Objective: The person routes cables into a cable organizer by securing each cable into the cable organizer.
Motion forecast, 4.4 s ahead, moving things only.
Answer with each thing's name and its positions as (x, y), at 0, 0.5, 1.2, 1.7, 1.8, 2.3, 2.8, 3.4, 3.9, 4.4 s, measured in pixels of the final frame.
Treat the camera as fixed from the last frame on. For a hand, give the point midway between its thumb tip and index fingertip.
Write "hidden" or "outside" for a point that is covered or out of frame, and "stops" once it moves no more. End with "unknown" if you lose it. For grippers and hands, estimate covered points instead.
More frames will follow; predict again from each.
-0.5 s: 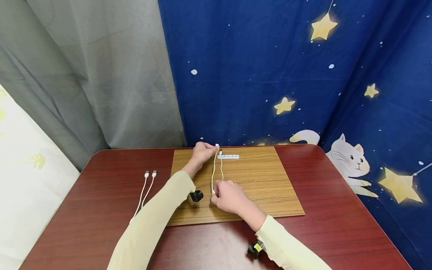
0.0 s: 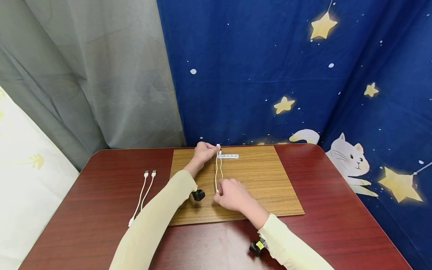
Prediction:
white USB cable: (217, 169) (220, 169) (221, 168) (222, 169) (222, 169) (224, 169) stops
right hand: (215, 196) (220, 195) (223, 195) (224, 195) (225, 195) (227, 193) stops

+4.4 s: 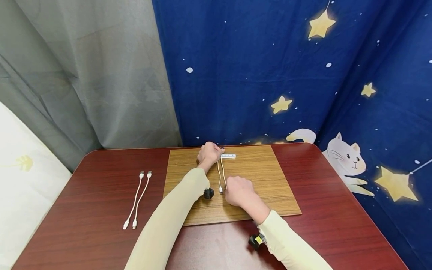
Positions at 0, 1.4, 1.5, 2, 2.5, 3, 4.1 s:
left hand: (218, 151) (201, 146) (199, 147) (191, 151) (184, 153) (172, 158) (147, 167)
right hand: (226, 192) (217, 186) (215, 185) (205, 186) (199, 189) (193, 192) (168, 209)

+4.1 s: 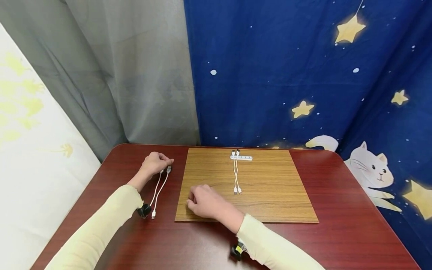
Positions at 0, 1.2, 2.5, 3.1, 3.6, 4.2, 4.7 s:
white USB cable: (159, 193) (159, 193) (159, 193) (159, 190) (160, 190) (162, 187) (163, 183)
right hand: (185, 203) (163, 215) (150, 215) (153, 218) (154, 219) (157, 215) (161, 212)

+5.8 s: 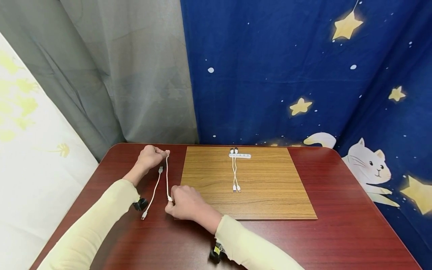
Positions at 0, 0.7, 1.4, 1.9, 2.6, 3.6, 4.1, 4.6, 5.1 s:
white USB cable: (167, 177) (171, 175) (174, 175) (175, 175) (182, 173) (191, 171) (192, 171) (197, 170) (202, 169)
left hand: (162, 156) (165, 155) (169, 154) (169, 154) (178, 151) (187, 149) (187, 149) (192, 148) (198, 147)
right hand: (170, 205) (175, 203) (178, 203) (179, 204) (184, 202) (194, 201) (196, 200) (200, 200) (204, 199)

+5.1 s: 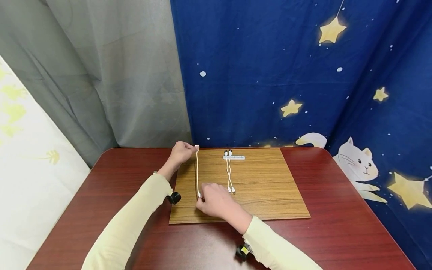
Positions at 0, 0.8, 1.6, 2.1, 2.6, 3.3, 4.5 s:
white USB cable: (197, 172) (204, 170) (208, 169) (211, 169) (213, 170) (216, 170) (217, 170)
left hand: (192, 150) (198, 148) (202, 148) (206, 147) (208, 148) (211, 149) (214, 148)
right hand: (199, 201) (204, 199) (209, 197) (212, 197) (214, 197) (216, 198) (217, 199)

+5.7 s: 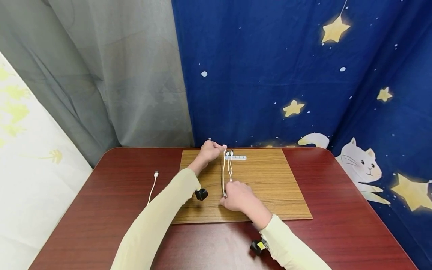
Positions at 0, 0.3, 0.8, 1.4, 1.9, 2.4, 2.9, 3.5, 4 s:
white USB cable: (223, 171) (226, 171) (228, 171) (233, 170) (234, 170) (234, 170) stops
left hand: (221, 149) (224, 150) (226, 151) (230, 151) (230, 151) (231, 152) stops
right hand: (222, 200) (224, 201) (226, 202) (228, 201) (229, 199) (232, 197) (234, 194) stops

